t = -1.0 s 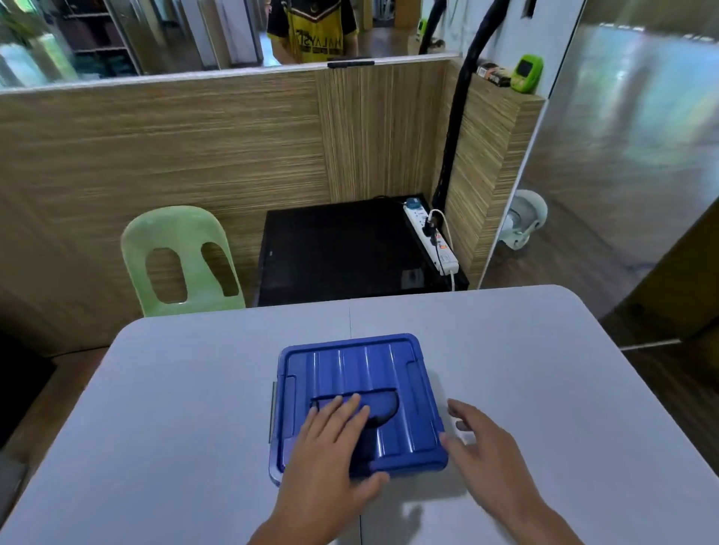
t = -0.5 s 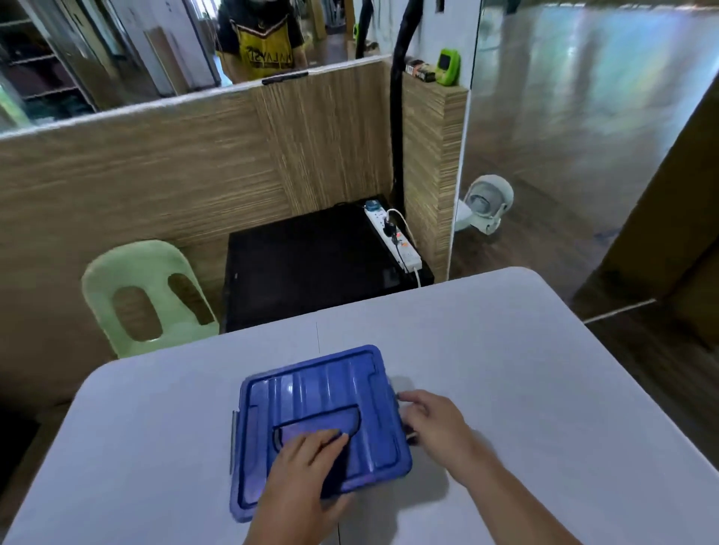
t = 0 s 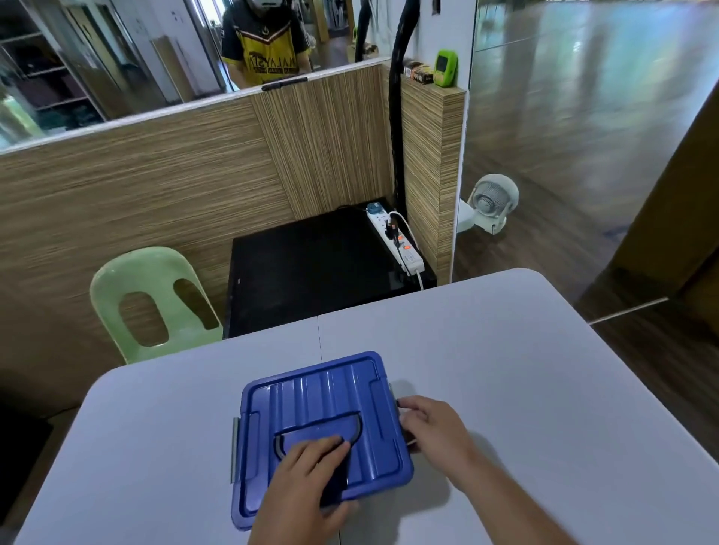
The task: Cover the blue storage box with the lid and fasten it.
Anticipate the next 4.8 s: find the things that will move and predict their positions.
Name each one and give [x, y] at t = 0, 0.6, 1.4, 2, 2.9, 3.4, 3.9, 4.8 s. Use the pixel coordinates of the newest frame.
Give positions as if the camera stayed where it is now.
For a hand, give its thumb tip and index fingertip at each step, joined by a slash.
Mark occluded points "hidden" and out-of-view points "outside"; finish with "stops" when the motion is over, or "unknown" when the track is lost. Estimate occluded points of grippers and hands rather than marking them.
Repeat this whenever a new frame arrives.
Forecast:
left hand: [356, 513]/[352, 454] [315, 452]/[299, 402] [224, 443]/[244, 444] [234, 444]/[249, 449] [253, 429]/[239, 404] [366, 430]/[346, 371] [384, 448]/[363, 374] [384, 447]/[365, 374]
right hand: [411, 418]/[391, 410] [338, 442]/[336, 389] [258, 467]/[257, 404] [259, 475]/[258, 407] [271, 456]/[274, 396] [382, 396]/[383, 371] [399, 403]/[384, 406] [370, 402]/[385, 417]

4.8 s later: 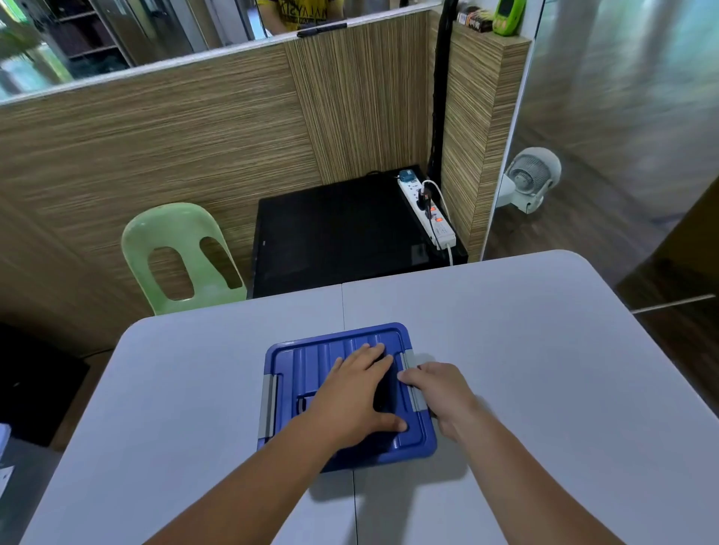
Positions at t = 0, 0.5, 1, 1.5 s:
left hand: [407, 421]/[391, 347] [387, 412]/[371, 353] [326, 466]/[288, 392] [320, 452]/[284, 380]
right hand: [395, 375]/[408, 391] [389, 387]/[405, 346] [361, 456]/[400, 363] [359, 442]/[399, 357]

